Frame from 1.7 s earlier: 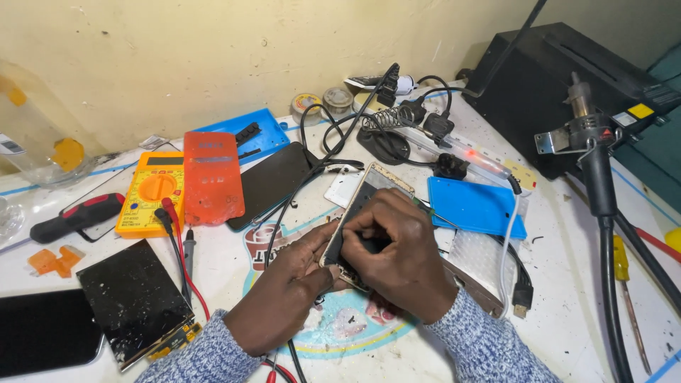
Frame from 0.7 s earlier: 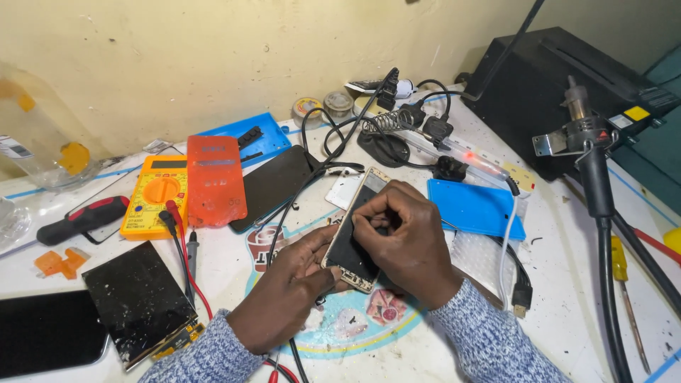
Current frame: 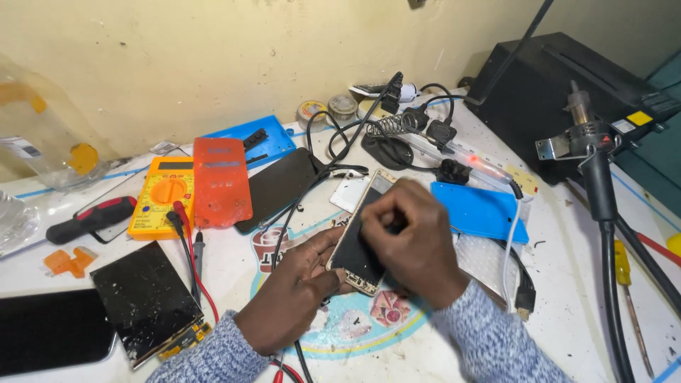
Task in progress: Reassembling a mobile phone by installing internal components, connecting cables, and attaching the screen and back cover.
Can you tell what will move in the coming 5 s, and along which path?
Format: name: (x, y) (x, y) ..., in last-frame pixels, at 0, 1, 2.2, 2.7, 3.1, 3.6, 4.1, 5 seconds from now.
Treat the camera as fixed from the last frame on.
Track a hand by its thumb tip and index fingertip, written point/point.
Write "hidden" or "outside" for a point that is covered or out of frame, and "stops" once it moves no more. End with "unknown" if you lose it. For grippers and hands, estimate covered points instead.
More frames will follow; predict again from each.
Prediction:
gold phone body without screen: (364, 230) (366, 256) (349, 259) (338, 250) (337, 246) stops
left hand: (347, 275)/(369, 230) (343, 233)/(321, 274) (332, 244)/(315, 224) (336, 271)/(345, 228) (338, 271)/(344, 223) (331, 278)/(338, 215) (336, 274)/(341, 223) (336, 272)/(329, 217)
right hand: (366, 215)/(376, 225) (393, 198)/(394, 189) (354, 220)/(353, 210) (320, 239)/(318, 238) (320, 241)/(324, 245) (317, 246)/(321, 248) (324, 238)/(326, 241) (325, 235)/(327, 241)

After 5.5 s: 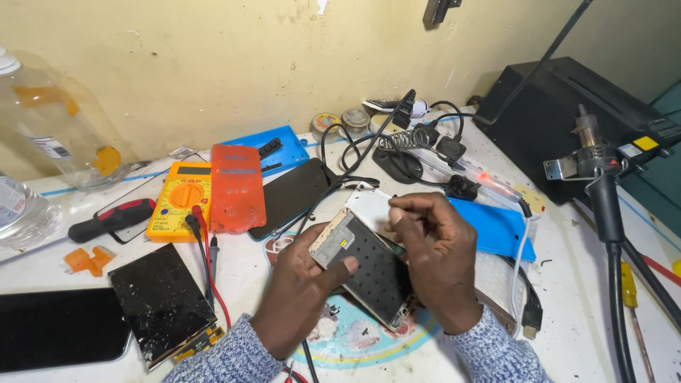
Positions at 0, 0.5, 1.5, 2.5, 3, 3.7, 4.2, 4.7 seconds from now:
gold phone body without screen: (364, 266) (350, 236) (339, 232) (336, 237) (334, 244) (324, 252) (316, 239) (322, 234)
clear bottle of liquid with red and white label: (16, 204) (16, 204) (16, 204) (16, 204) (16, 204) outside (485, 308) (465, 339)
left hand: (356, 259)/(341, 220) (291, 208)/(319, 198) (336, 258)/(318, 228) (322, 265)/(312, 218) outside outside (332, 226)/(312, 212) (307, 226)/(304, 217)
right hand: (394, 210)/(393, 206) (389, 224)/(384, 226) (393, 217)/(381, 212) (363, 250)/(365, 219) (354, 245)/(361, 237) (350, 248)/(349, 232) (480, 321)/(470, 262) (446, 382)/(466, 297)

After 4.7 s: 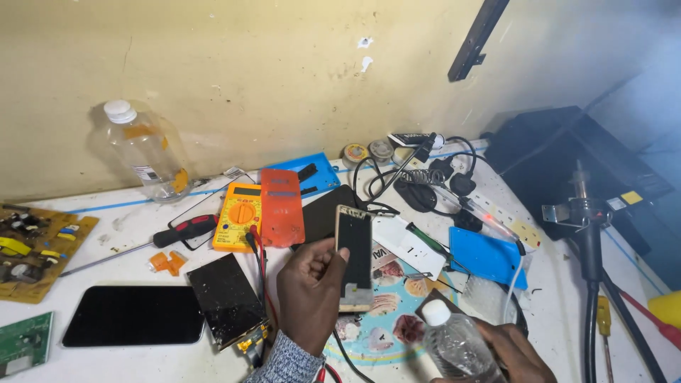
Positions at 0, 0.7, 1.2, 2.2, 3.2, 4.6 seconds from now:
gold phone body without screen: (354, 259) (337, 236) (334, 235) (336, 240) (338, 249) (357, 244)
clear bottle of liquid with red and white label: (460, 347) (434, 352) (411, 359) (448, 349) (439, 351) (422, 318)
left hand: (343, 252)/(340, 243) (347, 265)/(323, 216) (343, 265)/(318, 217) (361, 285)/(326, 222) (353, 252)/(351, 235) (361, 262)/(361, 237)
right hand: (441, 380)/(462, 315) outside/(455, 327) outside/(428, 336) outside/(464, 324) outside/(451, 329) (411, 348)/(431, 297)

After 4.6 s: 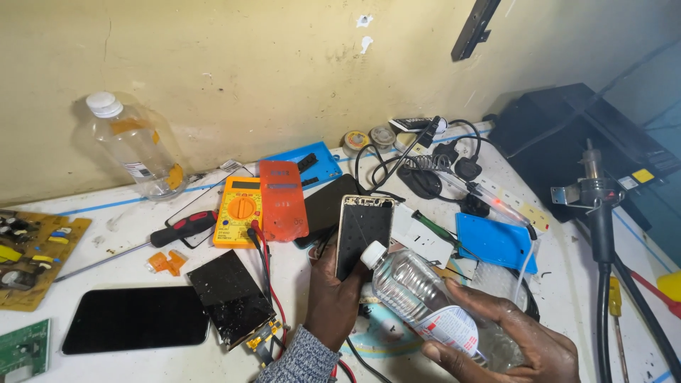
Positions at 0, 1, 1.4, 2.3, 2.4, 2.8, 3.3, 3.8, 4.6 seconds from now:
gold phone body without screen: (365, 234) (354, 215) (351, 210) (375, 248) (379, 246) (371, 243) (369, 246) (357, 251) (352, 255)
clear bottle of liquid with red and white label: (436, 309) (351, 208) (197, 129) (186, 142) stops
left hand: (370, 253)/(368, 227) (352, 240)/(351, 225) (371, 223)/(370, 204) (342, 233)/(350, 222) (337, 237)/(351, 229) (333, 237)/(355, 230) (337, 237)/(353, 229) (351, 237)/(361, 215) (327, 230)/(360, 227)
right hand: (428, 340)/(446, 287) (310, 255)/(316, 204) (166, 163)/(196, 117) (379, 228)/(395, 204) (385, 228)/(402, 200) (374, 235)/(402, 201) (372, 237)/(396, 201) (446, 242)/(448, 226) (373, 266)/(371, 252)

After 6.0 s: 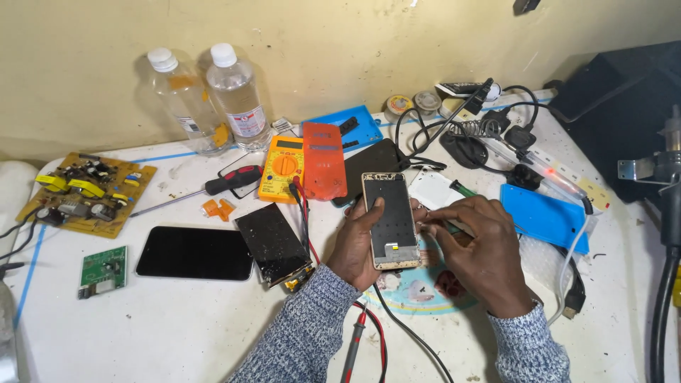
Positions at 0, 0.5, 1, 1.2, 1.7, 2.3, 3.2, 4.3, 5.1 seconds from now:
gold phone body without screen: (389, 220) (392, 218) (392, 217) (390, 217) (391, 218) (391, 216) (385, 212) (404, 204) (400, 214)
left hand: (385, 201)/(395, 187) (385, 197)/(397, 186) (384, 198)/(399, 185) (384, 198)/(399, 186) (384, 199)/(397, 186) (376, 186)/(406, 185) (356, 185)/(394, 178) (376, 209)/(371, 179) (298, 163)/(368, 132)
right hand: (435, 229)/(428, 215) (198, 280)/(196, 229) (197, 275)/(183, 229) (197, 273)/(183, 226) (193, 276)/(183, 222) (438, 185)/(438, 176) (438, 227)/(425, 226) (427, 222)/(428, 217) (428, 238)/(422, 232)

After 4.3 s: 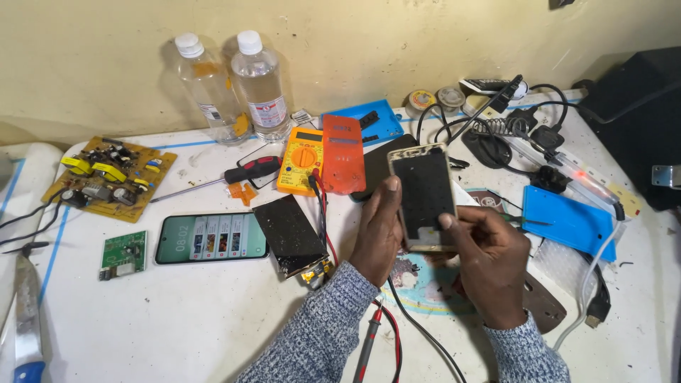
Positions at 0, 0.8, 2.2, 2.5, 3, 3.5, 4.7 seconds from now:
gold phone body without screen: (425, 199) (420, 209) (386, 216) (397, 209) (395, 211) (400, 211) (392, 215)
gold phone back cover with white inside: (476, 202) (476, 202) (476, 202) (468, 208) (505, 206) (491, 181) (397, 208)
green and black precision screwdriver: (511, 219) (511, 219) (439, 240) (452, 259) (452, 259) (452, 259) hidden
left hand: (397, 203)/(391, 173) (321, 152)/(394, 123) (378, 191)/(385, 179) (378, 183)/(386, 171) (358, 174)/(393, 161) (365, 178)/(407, 168) (367, 181)/(408, 170)
right hand: (448, 218)/(449, 213) (449, 234)/(443, 228) (433, 253)/(437, 241) (477, 245)/(496, 205) (512, 220)/(521, 215) (560, 199)/(511, 169) (383, 271)/(395, 220)

